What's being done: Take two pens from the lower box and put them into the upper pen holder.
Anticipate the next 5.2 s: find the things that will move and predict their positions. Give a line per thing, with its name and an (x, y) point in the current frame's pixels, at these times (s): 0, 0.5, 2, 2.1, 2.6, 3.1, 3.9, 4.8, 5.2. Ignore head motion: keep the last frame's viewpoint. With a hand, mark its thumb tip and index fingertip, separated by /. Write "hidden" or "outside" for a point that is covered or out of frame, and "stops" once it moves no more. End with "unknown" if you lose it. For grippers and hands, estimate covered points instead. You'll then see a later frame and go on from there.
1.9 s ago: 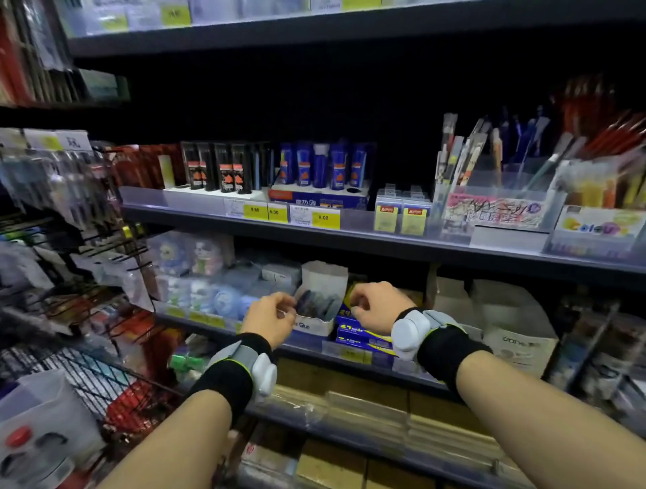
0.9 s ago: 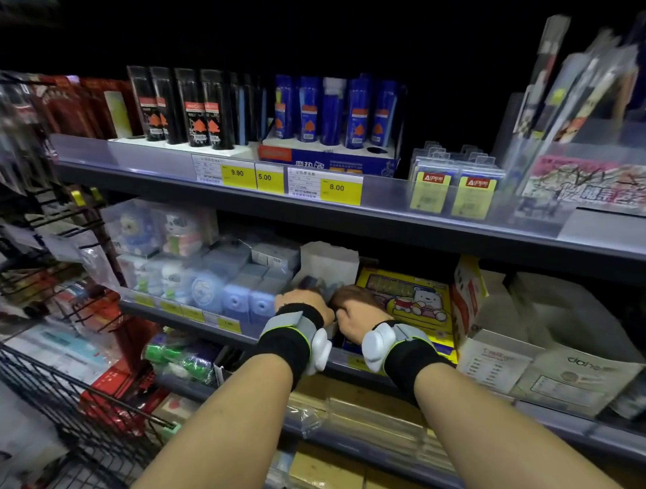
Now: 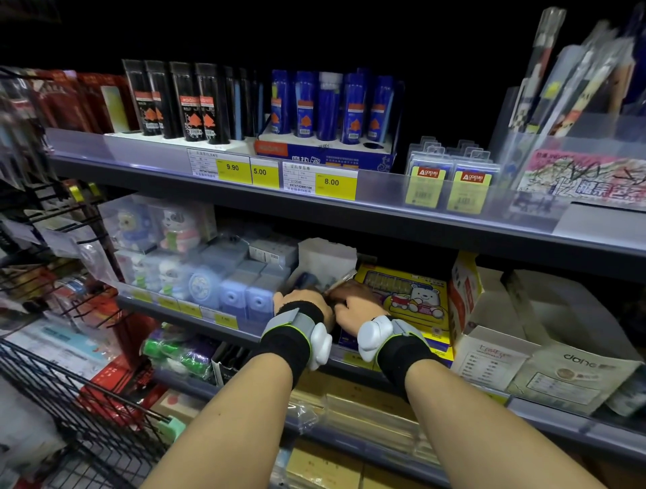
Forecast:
white pen with red pattern: hidden hidden (400, 297) (429, 298) (570, 182) outside (596, 85) hidden hidden
gray pen with clear cap: hidden hidden (469, 342) (501, 327) outside outside outside hidden hidden
left hand: (322, 310)/(315, 304) (320, 307)/(314, 300) (426, 330)/(430, 335) (462, 335)/(463, 340) (587, 251)/(579, 202) outside (614, 93)/(605, 101) (585, 149)/(576, 149) (378, 257)/(386, 262)
right hand: (340, 305)/(327, 301) (340, 302)/(324, 298) (454, 359)/(451, 359) (480, 342)/(477, 346) outside outside outside (629, 128)/(616, 131) (445, 266)/(437, 272)

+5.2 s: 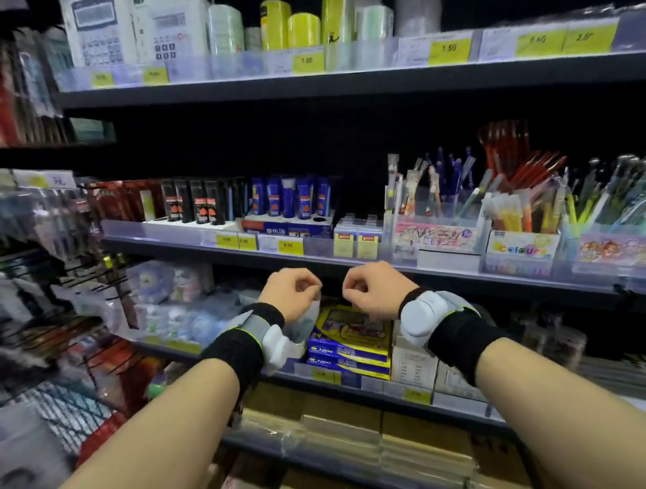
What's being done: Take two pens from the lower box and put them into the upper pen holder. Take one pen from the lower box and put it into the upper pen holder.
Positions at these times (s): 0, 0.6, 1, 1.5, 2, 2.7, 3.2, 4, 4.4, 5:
blue pen: hidden hidden hidden hidden (285, 318) (331, 311) (378, 293) (447, 216) (463, 167) (426, 190)
left hand: (315, 290)/(319, 293) (262, 338)/(267, 333) (281, 332)/(274, 336) (286, 340)/(276, 344) (283, 332)/(280, 334) (312, 322)/(321, 323) (377, 300)/(377, 300) (441, 227)/(439, 224) (438, 194)/(459, 166) (410, 213)/(420, 191)
right hand: (346, 290)/(345, 295) (307, 343)/(302, 343) (310, 333)/(304, 336) (307, 340)/(301, 344) (313, 335)/(306, 340) (336, 305)/(334, 311) (369, 265)/(380, 285) (455, 186)/(469, 216) (469, 140)/(462, 154) (425, 174)/(425, 179)

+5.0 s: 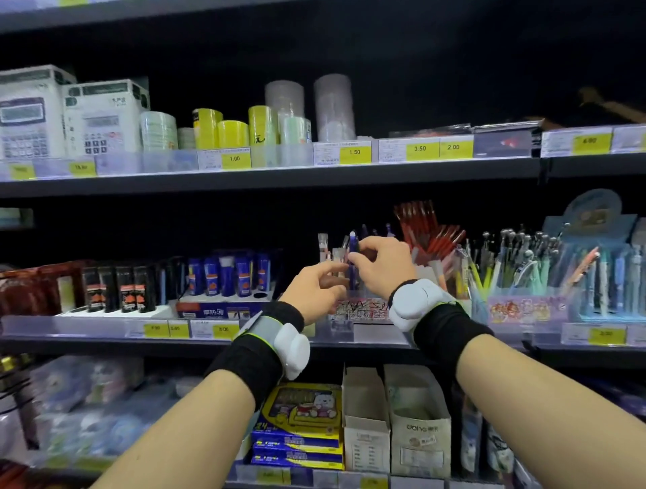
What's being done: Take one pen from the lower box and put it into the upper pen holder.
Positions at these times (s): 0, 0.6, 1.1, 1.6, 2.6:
left hand: (342, 288)/(349, 266) (344, 300)/(347, 275) (346, 296)/(345, 283) (337, 301)/(335, 291) outside
right hand: (351, 252)/(352, 256) (356, 282)/(357, 295) (371, 284)/(368, 291) (374, 308)/(376, 284) outside

